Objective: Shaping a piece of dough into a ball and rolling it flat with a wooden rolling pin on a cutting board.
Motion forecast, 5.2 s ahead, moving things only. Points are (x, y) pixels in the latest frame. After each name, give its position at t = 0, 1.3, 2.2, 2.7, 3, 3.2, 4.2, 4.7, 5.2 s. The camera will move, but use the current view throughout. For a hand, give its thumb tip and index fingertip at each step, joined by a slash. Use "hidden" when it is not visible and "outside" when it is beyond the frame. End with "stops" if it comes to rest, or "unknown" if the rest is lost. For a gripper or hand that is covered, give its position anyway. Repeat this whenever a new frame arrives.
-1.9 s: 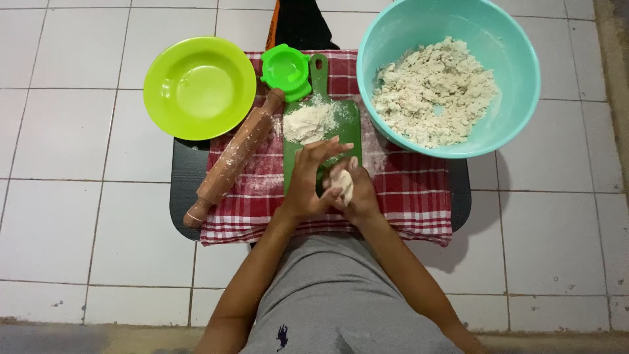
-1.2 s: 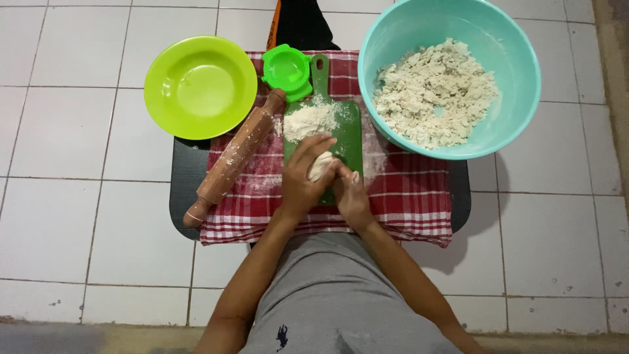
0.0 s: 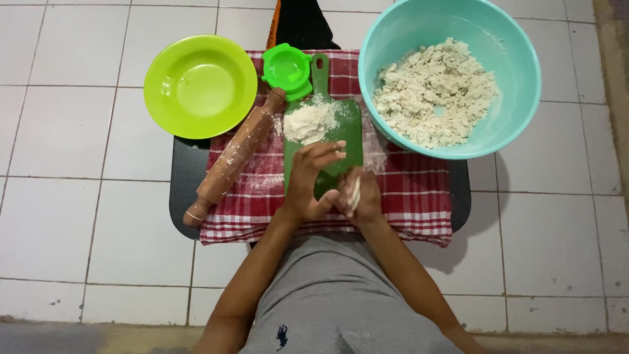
small piece of white dough: (353, 193) (304, 180) (331, 165) (318, 164) (317, 165) (316, 165) (306, 159) (338, 162) (330, 169)
left hand: (342, 191)/(345, 153) (293, 164)/(308, 187) (331, 166)/(332, 133) (323, 152)/(334, 160) (313, 151)/(330, 144) (313, 149)/(330, 143) (308, 145)/(322, 143) (331, 160)/(346, 136) (339, 169)/(342, 139)
right hand: (374, 163)/(347, 189) (345, 165)/(323, 151) (331, 168)/(327, 158) (323, 173)/(319, 163) (332, 163)/(320, 169) (328, 165)/(318, 171) (311, 175)/(312, 174) (348, 166)/(330, 168) (332, 167)/(325, 167)

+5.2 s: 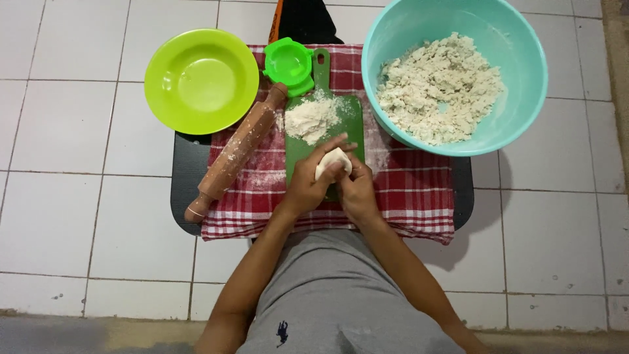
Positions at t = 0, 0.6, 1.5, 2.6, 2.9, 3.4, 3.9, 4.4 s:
small piece of white dough: (333, 163) (323, 159) (349, 157) (333, 153) (330, 158) (333, 157) (330, 156) (325, 158)
left hand: (342, 163)/(346, 133) (335, 155)/(336, 142) (343, 165)/(353, 134) (324, 147)/(332, 140) (331, 150)/(327, 127) (340, 158)/(335, 149) (334, 152)/(327, 121) (331, 152)/(336, 145)
right hand: (336, 162)/(328, 162) (336, 164)/(332, 147) (352, 159)/(336, 153) (359, 153)/(344, 137) (365, 154)/(339, 143) (364, 154)/(343, 142) (349, 158)/(340, 138) (338, 170)/(333, 145)

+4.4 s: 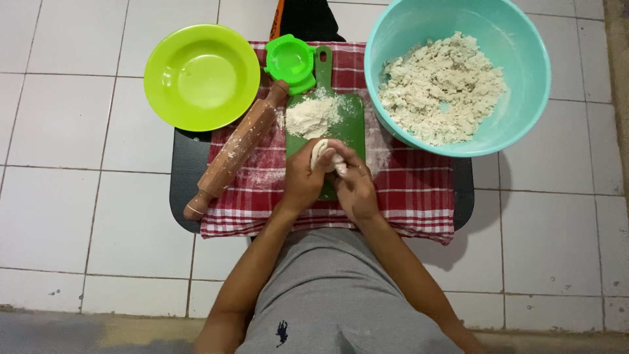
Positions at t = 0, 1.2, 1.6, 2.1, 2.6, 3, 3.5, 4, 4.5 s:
left hand: (332, 151)/(338, 144) (340, 160)/(340, 132) (334, 160)/(341, 155) (320, 156)/(350, 147) (339, 153)/(339, 128) (347, 163)/(338, 124) (309, 142)/(324, 118) (330, 163)/(329, 130) (314, 151)/(322, 136)
right hand: (340, 170)/(334, 145) (335, 165)/(326, 155) (325, 172)/(327, 167) (335, 167)/(333, 148) (342, 167)/(332, 143) (337, 156)/(334, 144) (358, 145)/(342, 133) (349, 148)/(340, 138) (325, 157)/(327, 144)

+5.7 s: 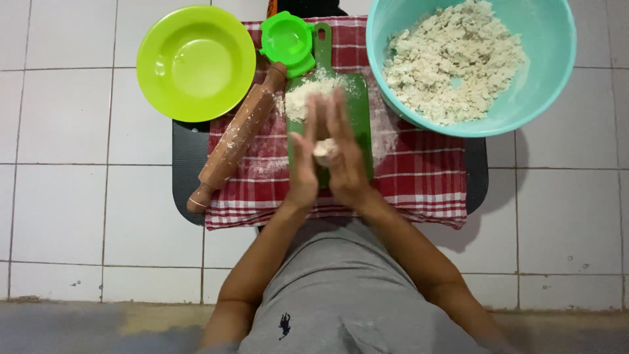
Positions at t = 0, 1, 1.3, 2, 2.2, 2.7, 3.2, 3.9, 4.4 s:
small piece of white dough: (325, 151) (329, 160) (331, 147) (342, 128) (339, 134) (329, 144) (327, 148) (323, 144) (319, 142)
left hand: (292, 138)/(310, 95) (307, 143)/(322, 101) (287, 138)/(282, 85) (351, 141)/(333, 98) (345, 138)/(335, 105) (337, 142)/(336, 124) (333, 144)/(337, 136) (321, 130)/(332, 125) (325, 132)/(333, 122)
right hand: (333, 152)/(330, 98) (324, 156)/(323, 107) (327, 145)/(315, 127) (357, 128)/(346, 120) (346, 133)/(338, 129) (352, 138)/(334, 125) (334, 152)/(335, 130) (345, 140)/(345, 108) (330, 152)/(339, 113)

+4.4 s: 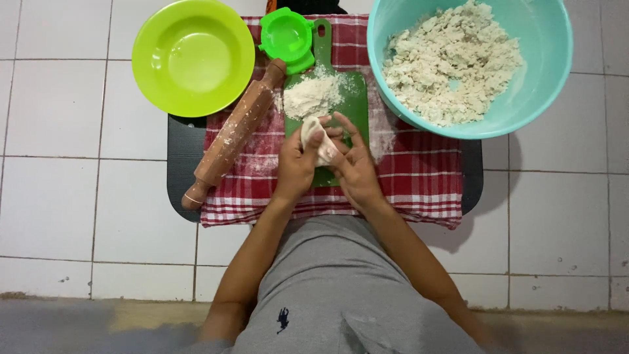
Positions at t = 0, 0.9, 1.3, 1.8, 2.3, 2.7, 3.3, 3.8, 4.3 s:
small piece of white dough: (318, 141) (325, 145) (321, 139) (326, 140) (328, 139) (329, 146) (317, 139) (313, 140) (329, 134)
left hand: (326, 131)/(333, 121) (353, 180)/(335, 124) (320, 138)/(326, 128) (350, 166)/(321, 105) (339, 141)/(328, 107) (328, 144)/(338, 130) (330, 140)/(328, 127) (318, 130)/(324, 123) (314, 148)/(324, 103)
right hand: (330, 151)/(339, 112) (339, 147)/(339, 126) (342, 145)/(331, 124) (341, 146)/(336, 132) (348, 144)/(333, 129) (338, 149)/(340, 136) (345, 141)/(333, 127) (323, 155)/(326, 132) (336, 148)/(338, 127)

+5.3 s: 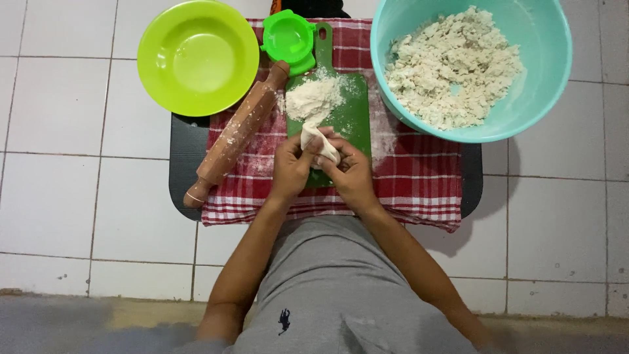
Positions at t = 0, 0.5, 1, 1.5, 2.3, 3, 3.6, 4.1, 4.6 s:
small piece of white dough: (319, 145) (307, 147) (315, 145) (323, 137) (321, 152) (314, 148) (308, 146) (313, 148) (308, 143)
left hand: (322, 137)/(329, 135) (300, 129)/(312, 120) (314, 138)/(321, 117) (349, 176)/(351, 130) (333, 139)/(341, 141) (306, 136)/(327, 124) (303, 137)/(314, 117) (327, 151)/(323, 117) (310, 138)/(314, 113)
right hand: (319, 162)/(322, 145) (317, 159)/(312, 143) (326, 155)/(333, 122) (347, 144)/(332, 131) (330, 152)/(328, 146) (322, 159)/(328, 136) (334, 152)/(328, 140) (323, 158)/(325, 147) (336, 147)/(332, 120)

